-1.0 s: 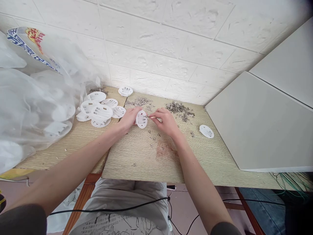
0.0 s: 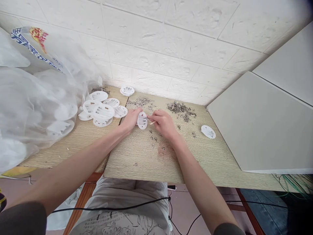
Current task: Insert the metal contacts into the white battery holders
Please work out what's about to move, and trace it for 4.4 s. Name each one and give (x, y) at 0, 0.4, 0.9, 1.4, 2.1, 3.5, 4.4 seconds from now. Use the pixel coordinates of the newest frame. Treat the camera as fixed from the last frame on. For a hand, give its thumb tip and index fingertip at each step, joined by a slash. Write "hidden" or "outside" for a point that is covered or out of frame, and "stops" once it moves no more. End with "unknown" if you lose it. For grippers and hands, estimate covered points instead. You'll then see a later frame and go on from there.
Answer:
thin pale stick tool: (152, 123) (151, 125) (149, 127) (149, 126) (155, 123) (150, 125) (158, 118)
left hand: (144, 109)/(146, 116) (144, 110)/(144, 117) (143, 111)/(142, 118) (144, 110)/(141, 117) (145, 108)/(147, 114) (144, 110)/(147, 117) (148, 107)/(151, 112)

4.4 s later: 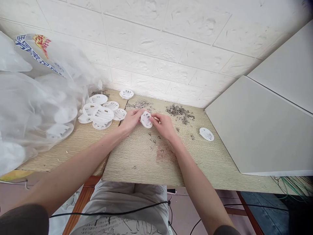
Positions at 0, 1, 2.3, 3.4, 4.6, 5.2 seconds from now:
white round battery holder: (146, 119) (146, 121) (133, 143) (142, 119) (210, 132) (211, 132)
left hand: (147, 110)/(149, 114) (145, 116)/(147, 116) (134, 137)/(135, 137) (143, 117)/(140, 114) (116, 125)/(116, 109) (115, 119)/(114, 109)
right hand: (150, 118)/(148, 118) (153, 115)/(150, 116) (151, 117)/(148, 119) (150, 118)/(146, 116) (218, 132)/(216, 132) (159, 115)/(159, 118)

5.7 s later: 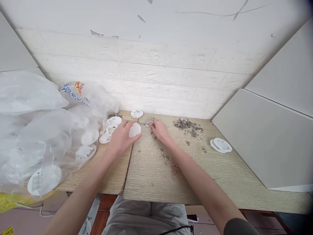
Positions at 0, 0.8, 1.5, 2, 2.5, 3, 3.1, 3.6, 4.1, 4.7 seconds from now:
white round battery holder: (134, 131) (153, 133) (152, 137) (152, 137) (152, 136) (150, 136) (150, 136) (151, 137) (149, 134) (152, 138)
left hand: (140, 133)/(137, 121) (159, 139)/(151, 118) (158, 132)/(157, 131) (159, 131)/(156, 134) (158, 132)/(155, 133) (156, 132)/(154, 133) (156, 132)/(153, 133) (156, 131)/(155, 134) (153, 132)/(152, 126) (157, 134)/(156, 131)
right hand: (153, 126)/(151, 127) (160, 129)/(157, 130) (158, 130)/(152, 131) (157, 130)/(152, 132) stops

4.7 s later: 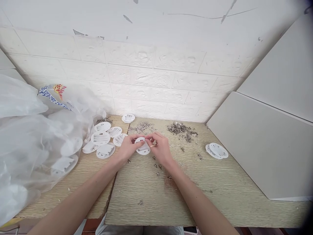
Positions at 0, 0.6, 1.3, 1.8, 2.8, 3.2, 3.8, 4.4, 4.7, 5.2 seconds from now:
left hand: (148, 141)/(148, 137) (148, 138)/(151, 135) (148, 141)/(146, 139) (147, 137)/(149, 136) (145, 136)/(149, 136) (145, 135)/(148, 136) (146, 136)/(149, 138) (148, 137)/(151, 139) (150, 139)/(152, 139) (151, 140)/(150, 138)
right hand: (147, 139)/(144, 140) (150, 137)/(150, 139) (149, 139)/(147, 141) (151, 138)/(150, 140) (153, 137)/(151, 138) (152, 138)/(151, 139) (152, 139)/(150, 139) (151, 140)/(151, 142) (150, 140)/(150, 143) (149, 141)/(147, 149)

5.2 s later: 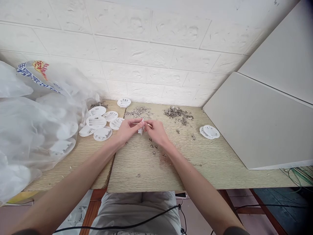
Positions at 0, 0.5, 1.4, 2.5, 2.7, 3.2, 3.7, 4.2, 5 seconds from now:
left hand: (147, 123)/(146, 121) (144, 120)/(146, 120) (140, 115)/(143, 122) (144, 119)/(145, 125) (144, 120)/(146, 123) (143, 117)/(145, 121) (141, 115)/(143, 121) (144, 118)/(145, 121) (145, 120)/(145, 122)
right hand: (145, 124)/(144, 131) (144, 123)/(145, 131) (146, 123)/(143, 123) (148, 124)/(144, 127) (148, 124)/(145, 127) (147, 123)/(143, 124) (147, 122)/(143, 122) (147, 123)/(142, 124) (146, 124)/(143, 126)

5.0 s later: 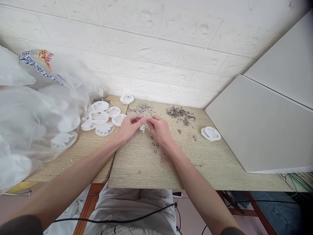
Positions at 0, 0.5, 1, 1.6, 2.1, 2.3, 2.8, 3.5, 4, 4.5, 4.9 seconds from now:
white round battery holder: (143, 125) (144, 125) (143, 119) (143, 123) (143, 123) (143, 125) (143, 137) (141, 141) (140, 142) (143, 130) (142, 129)
thin pale stick tool: (149, 122) (150, 123) (153, 119) (153, 119) (148, 126) (155, 121) (160, 119) (159, 120) (167, 114) hidden hidden
left hand: (148, 117)/(148, 120) (149, 117)/(149, 120) (144, 112)/(146, 115) (143, 119)/(141, 117) (139, 118)/(142, 118) (139, 118)/(141, 119) (141, 132)/(140, 135) (140, 136)/(141, 136) (139, 138)/(140, 137) (142, 126)/(140, 125) (144, 126)/(141, 125)
right hand: (149, 121)/(145, 124) (149, 121)/(146, 125) (148, 119)/(145, 117) (146, 119)/(145, 119) (144, 122)/(141, 120) (149, 117)/(145, 116) (154, 112)/(150, 117) (153, 113)/(149, 119) (162, 109)/(158, 112) (157, 121)/(159, 119) (177, 118)/(175, 115)

